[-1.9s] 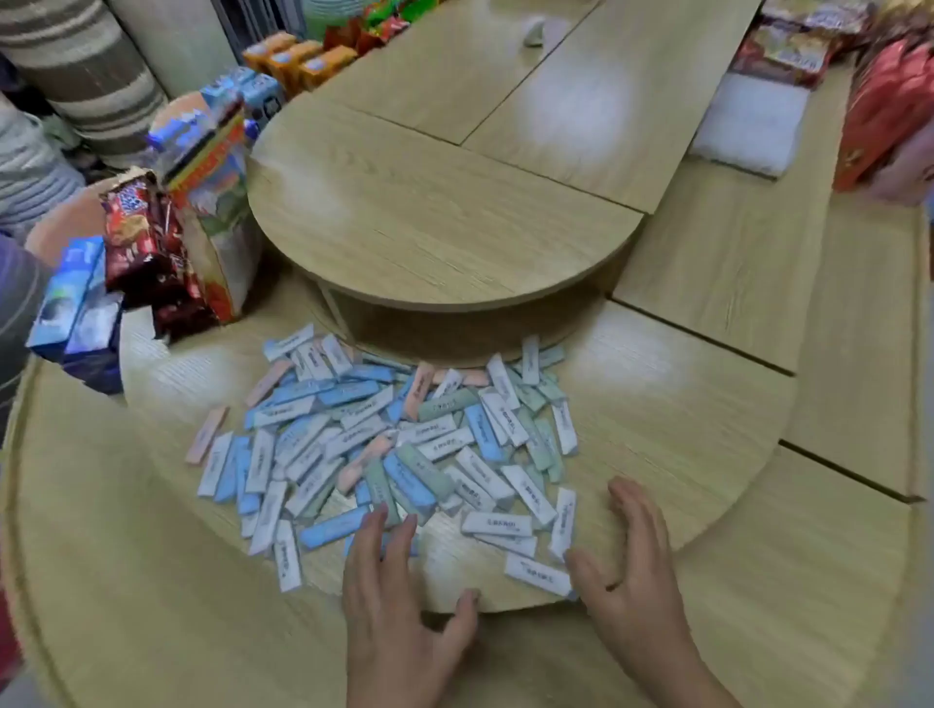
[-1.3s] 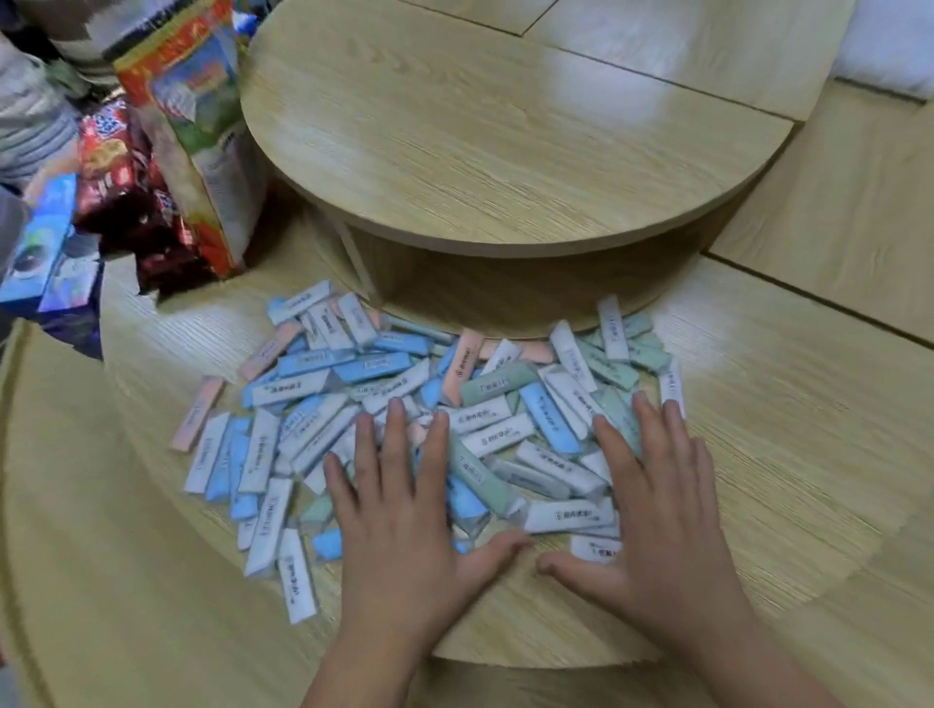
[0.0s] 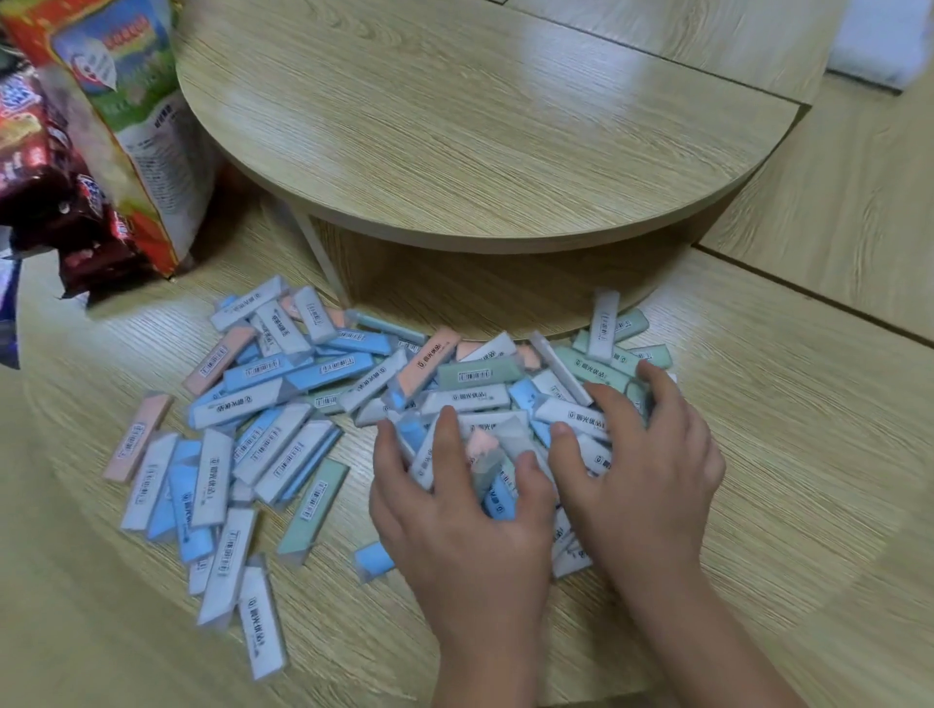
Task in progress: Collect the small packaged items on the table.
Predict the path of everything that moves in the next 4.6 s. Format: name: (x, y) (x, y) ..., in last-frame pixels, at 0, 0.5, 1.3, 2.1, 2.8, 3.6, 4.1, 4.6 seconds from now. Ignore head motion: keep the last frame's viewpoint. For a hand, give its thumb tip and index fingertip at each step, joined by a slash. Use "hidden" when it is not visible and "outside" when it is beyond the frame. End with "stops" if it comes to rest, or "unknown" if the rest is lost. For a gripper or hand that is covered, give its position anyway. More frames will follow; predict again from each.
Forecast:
bunch of pastel wrapped erasers: (518, 460) (535, 448) (545, 434) (578, 412) (670, 378) outside outside outside
left hand: (527, 459)/(461, 419) (545, 446)/(494, 413) (569, 431)/(524, 384) (596, 431)/(551, 371) (749, 399)/(714, 320) outside outside outside
right hand: (563, 429)/(592, 395) (570, 424)/(595, 403) (592, 409)/(566, 383) (615, 394)/(577, 390) (726, 349)/(703, 364) outside outside outside

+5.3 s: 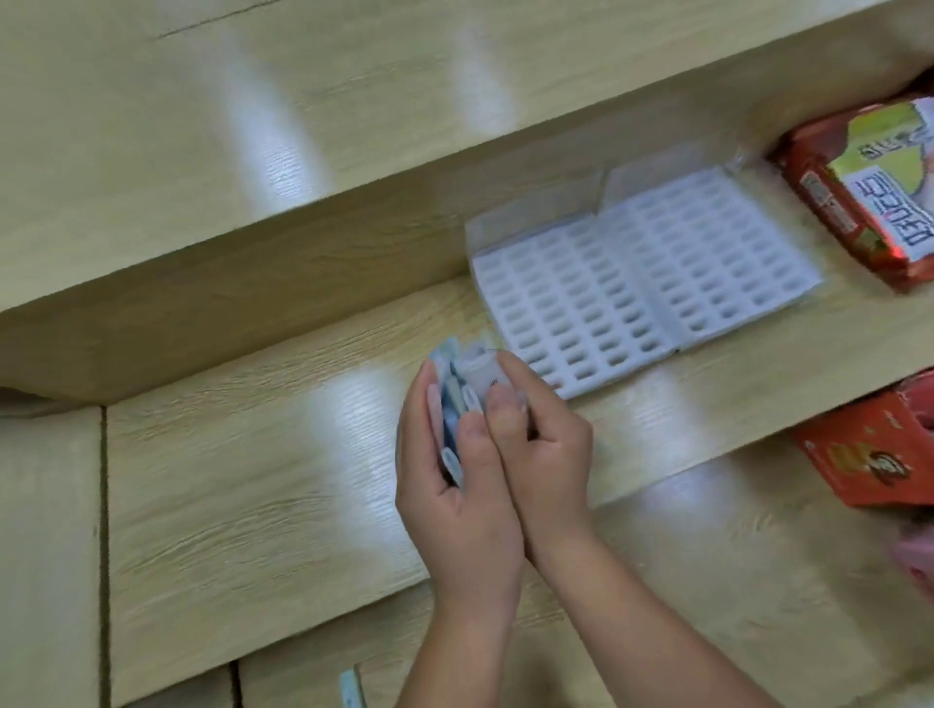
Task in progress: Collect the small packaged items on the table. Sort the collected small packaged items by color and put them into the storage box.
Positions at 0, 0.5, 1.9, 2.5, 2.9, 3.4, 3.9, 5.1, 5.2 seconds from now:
bunch of pastel wrapped erasers: (464, 397) (404, 388) (367, 429) stops
white wrapped eraser: hidden hidden outside outside outside (449, 297) (553, 207) (480, 252) (480, 256)
green wrapped eraser: (352, 691) (352, 691) (369, 699) outside (351, 678) (638, 298) (704, 172) (526, 217) (521, 226)
left hand: (455, 414)/(424, 361) (406, 399)/(373, 361) outside outside outside (459, 297)/(454, 292) (553, 205)/(564, 190) (474, 248)/(470, 237) (472, 251)/(468, 243)
right hand: (498, 384)/(468, 382) (431, 378)/(427, 335) outside/(348, 699) outside (351, 700)/(303, 701) (665, 300)/(662, 258) (724, 153)/(720, 125) (543, 201)/(538, 192) (532, 214)/(530, 200)

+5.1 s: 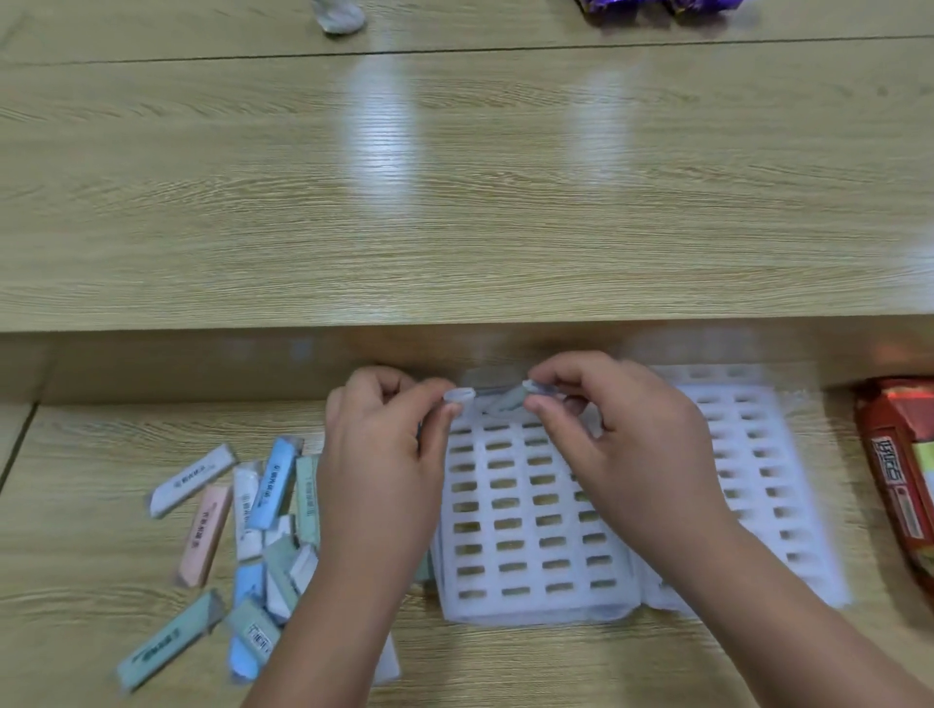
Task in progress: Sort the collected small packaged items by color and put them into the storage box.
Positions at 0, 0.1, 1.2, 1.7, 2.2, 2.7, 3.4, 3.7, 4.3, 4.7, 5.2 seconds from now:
green wrapped eraser: (514, 397) (505, 403) (566, 386) (570, 391) stops
white wrapped eraser: hidden hidden hidden hidden hidden hidden (264, 557) (290, 531) (427, 409) (433, 396) (447, 398)
white wrapped eraser: hidden hidden hidden hidden hidden (335, 616) (308, 545) (316, 528) (595, 425) (551, 425) (478, 415)
green wrapped eraser: (171, 641) (171, 641) (171, 641) (171, 641) (171, 641) (201, 620) (190, 633) stops
left hand: (447, 403)/(451, 383) (445, 404)/(448, 387) (423, 412)/(432, 378) (421, 420)/(438, 384) (326, 468)/(341, 425) (171, 646)/(168, 589) (269, 556)/(291, 534) (278, 499)/(280, 512) (416, 405)/(430, 397) (431, 393)/(444, 376) (437, 392)/(442, 380)
right hand: (533, 397)/(534, 380) (517, 404)/(522, 385) (583, 384)/(582, 368) (595, 390)/(589, 382) (542, 421)/(538, 390) (288, 631)/(333, 578) (285, 576)/(302, 560) (316, 560)/(300, 531) (623, 462)/(634, 434) (586, 432)/(578, 396) (493, 422)/(496, 408)

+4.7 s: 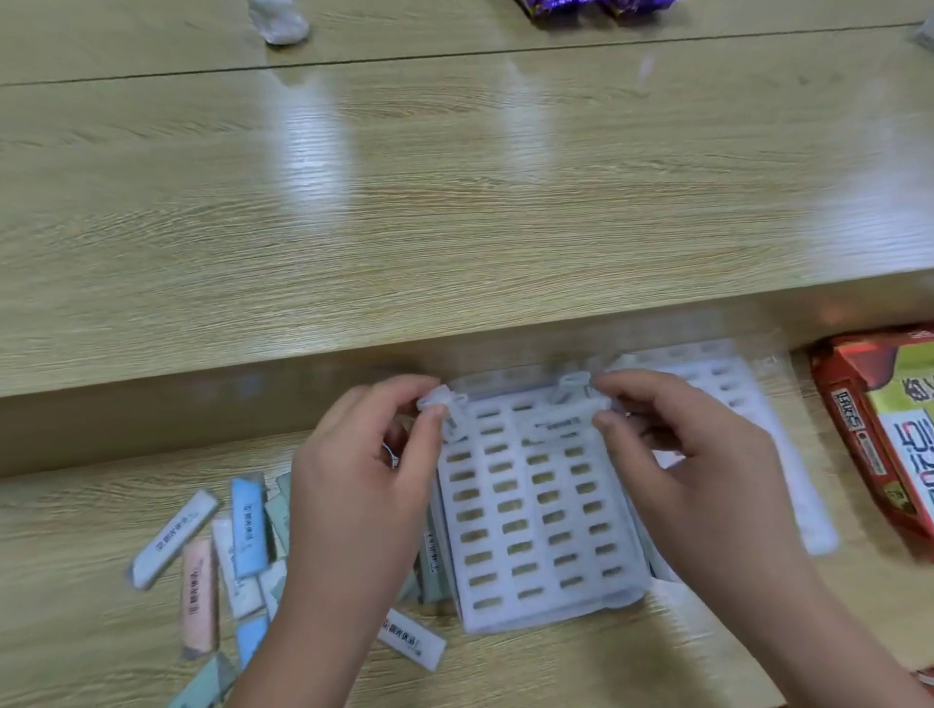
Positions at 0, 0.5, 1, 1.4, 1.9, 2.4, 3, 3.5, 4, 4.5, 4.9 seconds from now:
white wrapped eraser: (442, 410) (453, 409) (453, 411) (454, 418) (456, 426) stops
white wrapped eraser: (563, 422) (486, 422) (471, 434) (454, 434) (454, 450) stops
white wrapped eraser: (407, 636) (407, 636) (407, 636) (407, 636) (407, 636) (387, 623) (374, 654) (594, 486) (474, 460) (465, 463) hidden
green wrapped eraser: (201, 688) (201, 688) (201, 688) (201, 688) (201, 688) (233, 671) (233, 665) (259, 576) (363, 468) (403, 460) (548, 447)
left hand: (442, 407)/(453, 389) (445, 405)/(446, 392) (438, 425)/(443, 390) (423, 432)/(448, 417) (277, 549)/(302, 518) outside/(178, 654) outside/(194, 676) (250, 627)/(232, 602) (355, 489)/(357, 475) (384, 503)/(395, 473) (556, 466)/(559, 441)
right hand: (598, 425)/(587, 390) (504, 427)/(504, 413) (501, 438)/(489, 423) (478, 443)/(458, 433) (390, 568)/(385, 523) (379, 679)/(389, 637) (342, 683)/(356, 641) (580, 489)/(576, 503) (478, 467)/(471, 455) (458, 458)/(480, 462) (563, 479)/(553, 439)

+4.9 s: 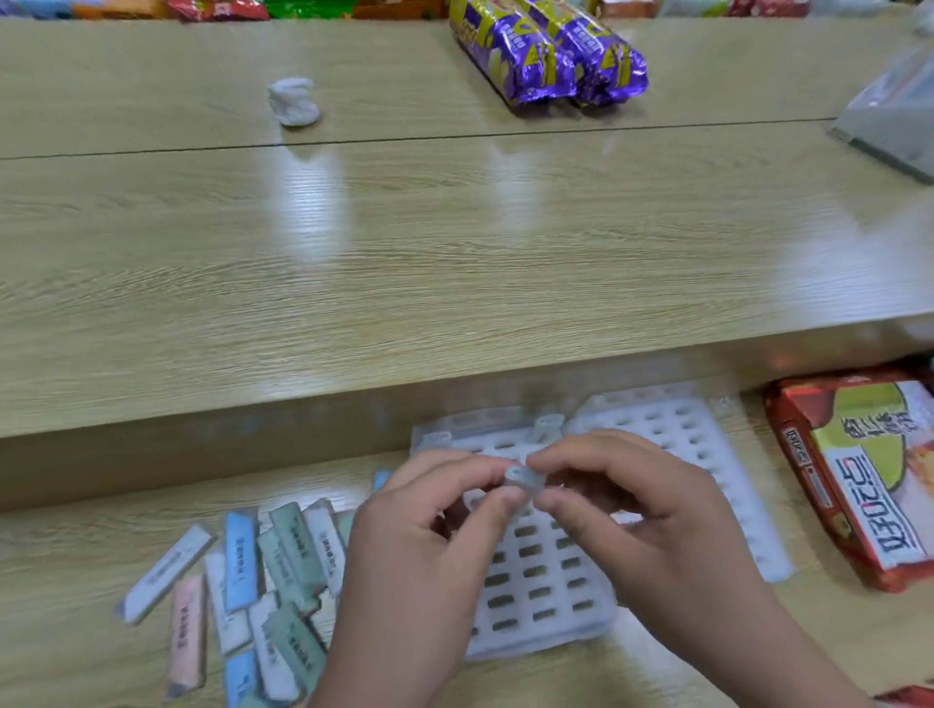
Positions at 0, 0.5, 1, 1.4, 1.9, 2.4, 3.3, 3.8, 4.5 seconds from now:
green wrapped eraser: (522, 479) (560, 433) (550, 441) (558, 436) stops
green wrapped eraser: (298, 547) (298, 547) (298, 547) (298, 547) (307, 555) (274, 538) (514, 464) (549, 455) (566, 459)
green wrapped eraser: (376, 585) (376, 585) (376, 585) (376, 585) (372, 571) (365, 565) (642, 473) (577, 442) (572, 443)
left hand: (527, 494)/(530, 472) (470, 510)/(472, 471) (452, 520)/(466, 474) (255, 592)/(248, 549) (282, 537)/(317, 495) (255, 544)/(255, 536) (528, 489)/(520, 490) (557, 471)/(551, 474) (571, 477)/(565, 483)
right hand: (532, 506)/(524, 470) (578, 428)/(582, 421) (566, 446)/(564, 438) (411, 534)/(412, 497) (385, 575)/(382, 510) (363, 567)/(365, 513) (634, 485)/(639, 452) (595, 456)/(575, 431) (603, 455)/(577, 431)

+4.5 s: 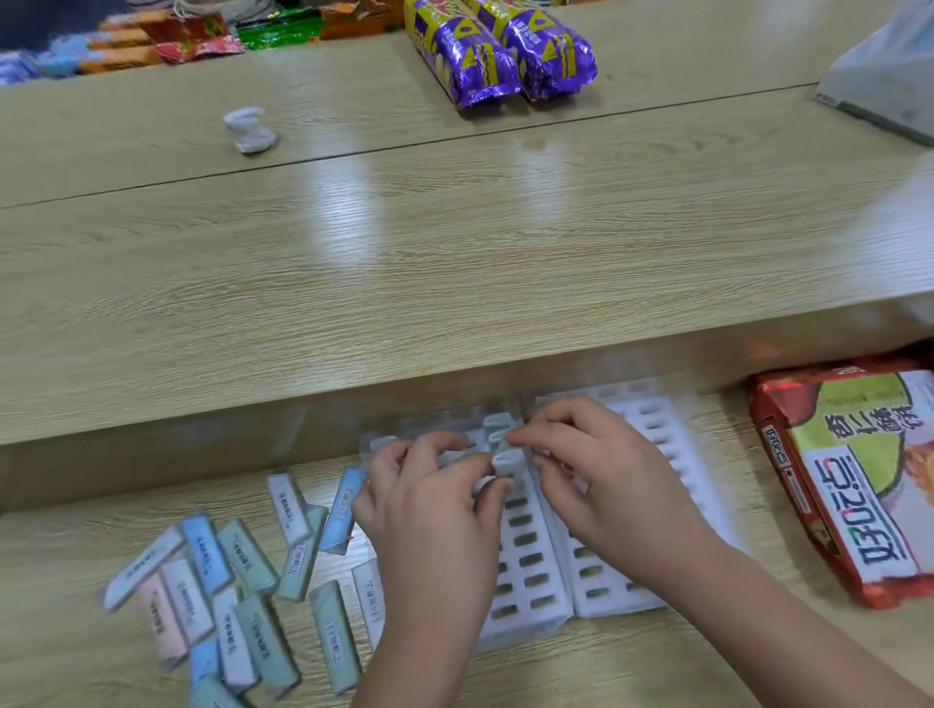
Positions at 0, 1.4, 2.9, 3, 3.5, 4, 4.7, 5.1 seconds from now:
green wrapped eraser: (267, 644) (267, 644) (293, 560) (339, 535) (494, 499) (520, 502) (510, 517) (510, 517)
green wrapped eraser: (336, 636) (336, 636) (498, 538) (528, 497) (519, 482) (525, 487) (509, 498) (509, 498)
green wrapped eraser: (215, 696) (215, 696) (215, 696) (215, 696) (215, 696) (215, 696) (215, 696) (256, 701)
blue wrapped eraser: (204, 664) (204, 664) (204, 664) (204, 664) (204, 664) (204, 664) (204, 664) (194, 704)
left hand: (510, 480)/(502, 486) (261, 638)/(246, 600) (302, 574)/(299, 551) (354, 547)/(349, 533) (489, 513)/(498, 491) (521, 514)/(522, 495) (228, 644)/(209, 630) (192, 699)/(176, 655)
right hand: (541, 457)/(512, 433) (364, 599)/(343, 562) (518, 520)/(510, 494) (549, 488)/(540, 476) (527, 490)/(519, 474) (554, 490)/(531, 479) (239, 707)/(257, 651) outside

